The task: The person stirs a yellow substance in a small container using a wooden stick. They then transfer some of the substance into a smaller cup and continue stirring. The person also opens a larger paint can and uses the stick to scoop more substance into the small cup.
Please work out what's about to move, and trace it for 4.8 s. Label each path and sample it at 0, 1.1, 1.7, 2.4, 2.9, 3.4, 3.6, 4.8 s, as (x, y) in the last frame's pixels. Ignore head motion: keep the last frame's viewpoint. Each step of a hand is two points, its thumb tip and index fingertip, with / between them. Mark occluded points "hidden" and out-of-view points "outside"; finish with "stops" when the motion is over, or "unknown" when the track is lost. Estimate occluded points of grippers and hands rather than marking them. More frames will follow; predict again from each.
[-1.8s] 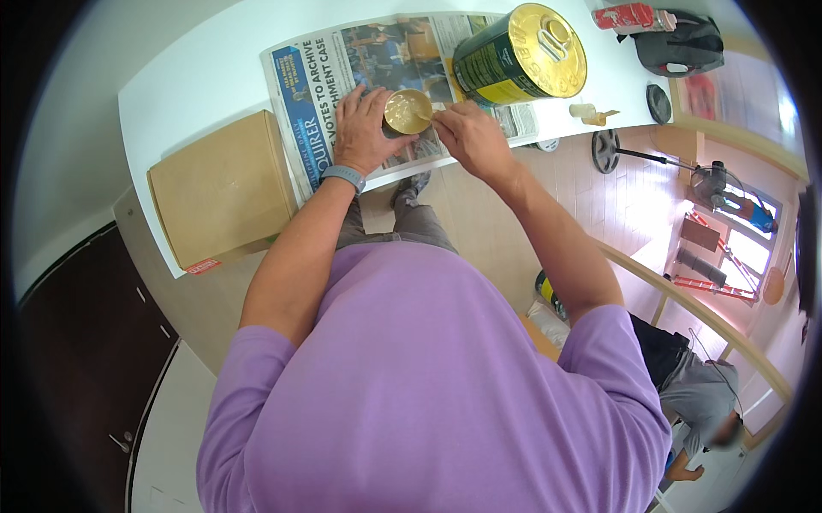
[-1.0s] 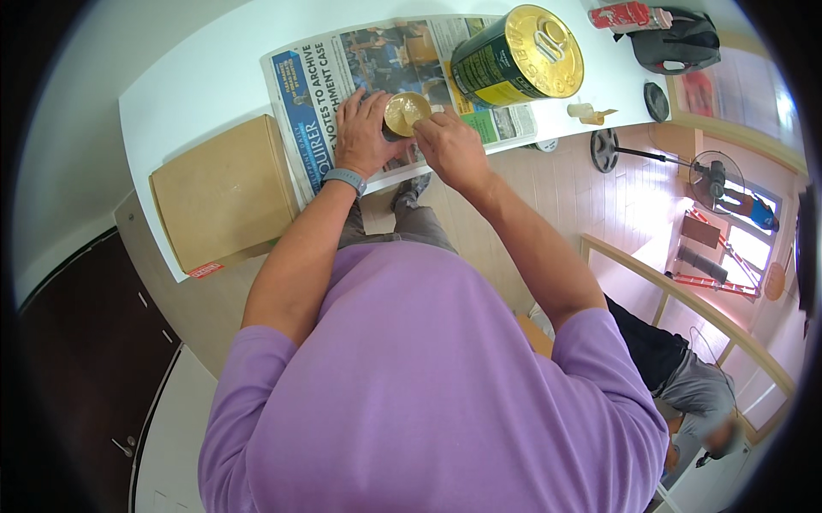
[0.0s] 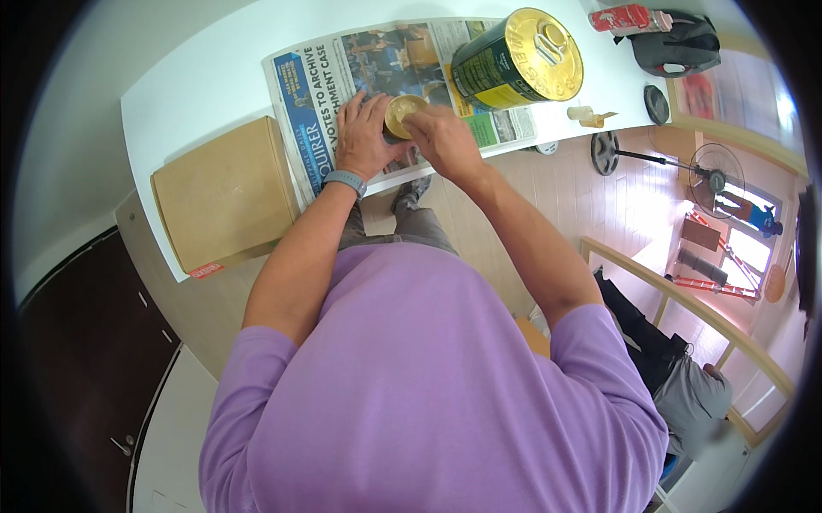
wooden stirring stick: (403, 122) (412, 123) (421, 116) (417, 105) (406, 124) (427, 102) (407, 124) (421, 112)
right hand: (411, 129)/(409, 123) (425, 135)/(420, 129) (428, 122)/(431, 122) (428, 99)/(428, 99) (409, 128)/(413, 128) (431, 110)/(434, 109) (412, 120)/(416, 119) (429, 111)/(430, 113)

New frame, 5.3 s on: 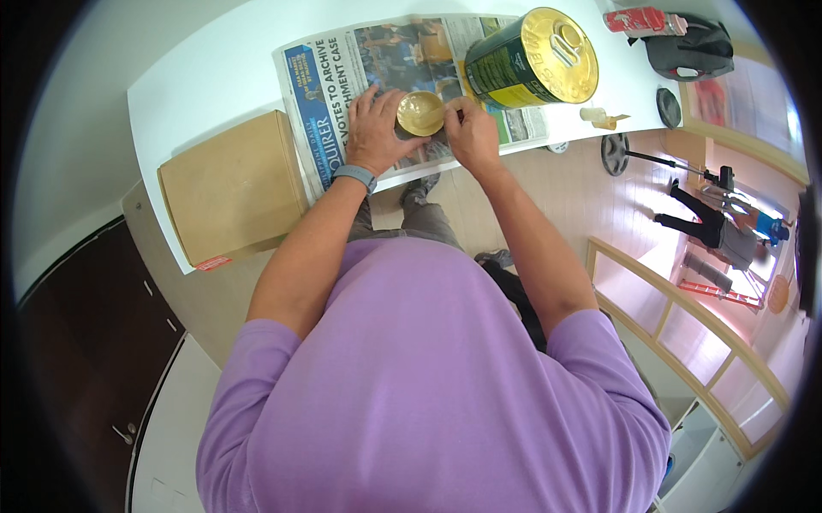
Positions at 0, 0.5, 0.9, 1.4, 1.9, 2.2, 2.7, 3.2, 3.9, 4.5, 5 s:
wooden stirring stick: (441, 109) (430, 106) (424, 109) (434, 110) (428, 104) (424, 107) (436, 109) (425, 109) (425, 97) (441, 113) (436, 109)
right hand: (446, 106)/(447, 108) (436, 103)/(438, 107) (438, 98)/(439, 100) (439, 100)/(443, 104) (440, 97)/(440, 100) (434, 99)/(435, 102) (441, 105)/(443, 107) (431, 98)/(434, 100) (428, 94)/(430, 94) (443, 112)/(447, 114) (449, 100)/(451, 105)

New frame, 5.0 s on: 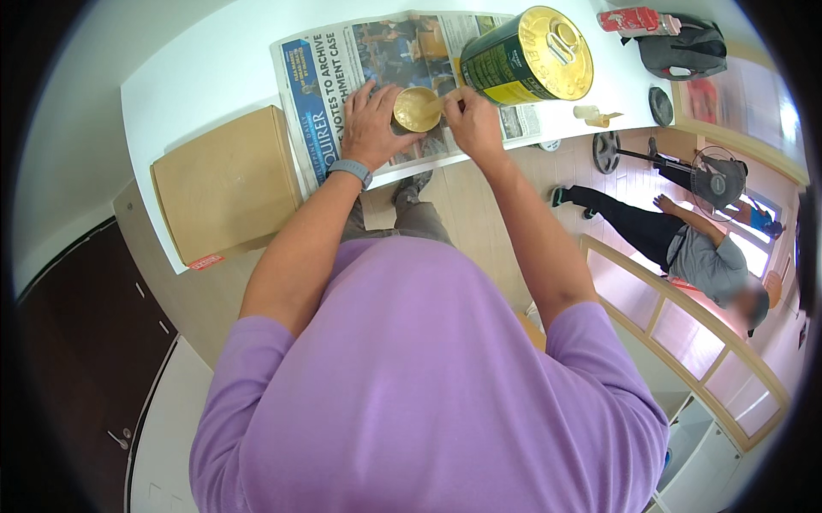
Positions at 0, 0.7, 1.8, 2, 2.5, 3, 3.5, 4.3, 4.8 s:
wooden stirring stick: (434, 105) (426, 114) (427, 102) (408, 119) (413, 125) (418, 129) (424, 127) (419, 111) (427, 101)
right hand: (447, 97)/(449, 101) (434, 134)/(429, 121) (438, 123)/(430, 111) (424, 136)/(415, 123) (429, 139)/(419, 128) (433, 141)/(424, 130) (436, 137)/(428, 126) (424, 112)/(425, 112) (430, 103)/(437, 105)

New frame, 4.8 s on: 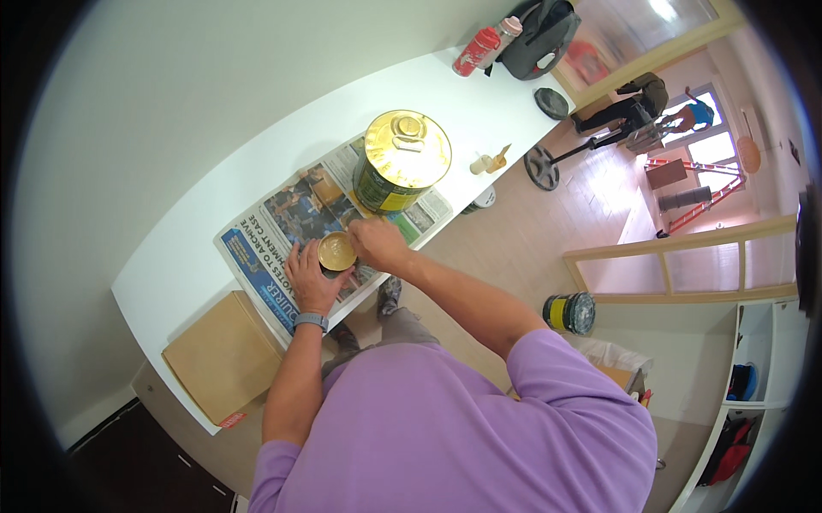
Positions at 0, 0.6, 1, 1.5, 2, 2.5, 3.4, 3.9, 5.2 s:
left hand: (350, 268)/(317, 240) (351, 268)/(318, 240) (353, 268)/(318, 240) (353, 268)/(320, 239) (352, 267)/(320, 240) (354, 267)/(322, 239) (356, 266)/(323, 238) (318, 255)/(295, 224) (266, 155)/(256, 141)
right hand: (349, 238)/(356, 236) (345, 242)/(351, 239) (345, 237)/(352, 236) (341, 237)/(346, 236) (337, 232)/(343, 229) (346, 227)/(352, 225) (349, 225)/(355, 223) (356, 233)/(365, 232) (363, 247)/(368, 245)

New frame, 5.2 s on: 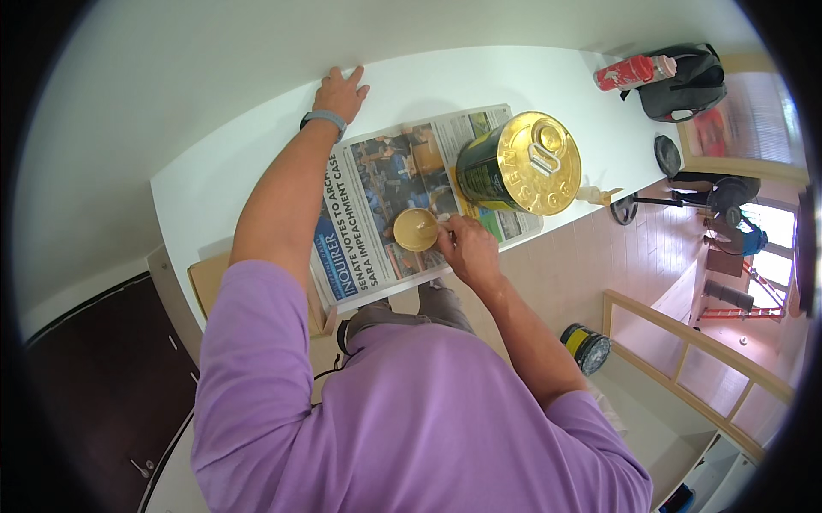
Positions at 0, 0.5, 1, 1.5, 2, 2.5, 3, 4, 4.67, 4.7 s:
wooden stirring stick: (432, 226) (435, 224) (433, 214) (441, 215) (436, 212) (433, 210) (436, 209) (452, 200) (435, 203) (439, 201)
left hand: (365, 88)/(358, 69) (368, 142)/(354, 147) (405, 256)/(377, 221) (427, 245)/(403, 202) (429, 242)/(405, 201) unknown
right hand: (442, 232)/(448, 231) (444, 227)/(452, 227) (441, 213)/(447, 213) (447, 216)/(453, 214) (442, 211)/(448, 209) (443, 209)/(449, 209) (444, 202)/(450, 202) (459, 194)/(467, 194) (444, 199)/(453, 202) (446, 197)/(455, 198)

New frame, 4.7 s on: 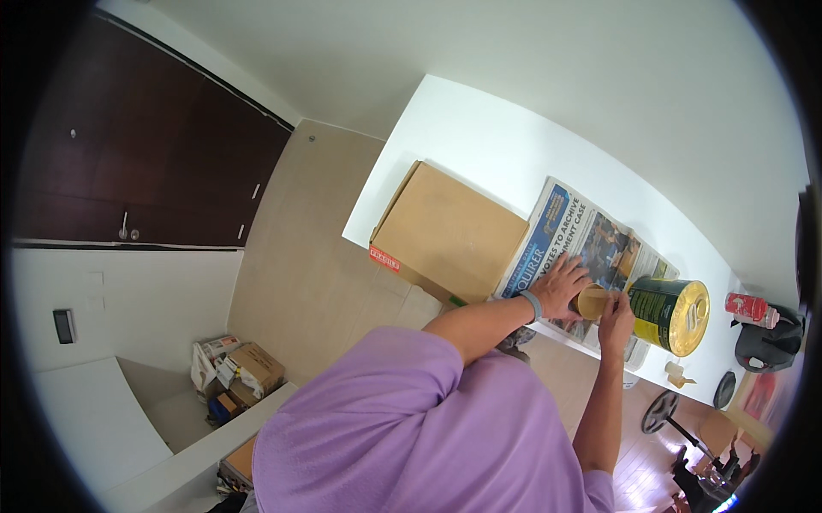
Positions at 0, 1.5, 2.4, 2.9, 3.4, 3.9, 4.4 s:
left hand: (578, 320)/(588, 278) (578, 321)/(589, 279) (574, 318)/(587, 277) (570, 313)/(587, 275) stops
right hand: (611, 297)/(612, 303) (615, 306)/(617, 310) (609, 304)/(609, 308) (601, 307)/(603, 312) (599, 312)/(600, 313) (609, 308)/(610, 313) (599, 301)/(594, 309)

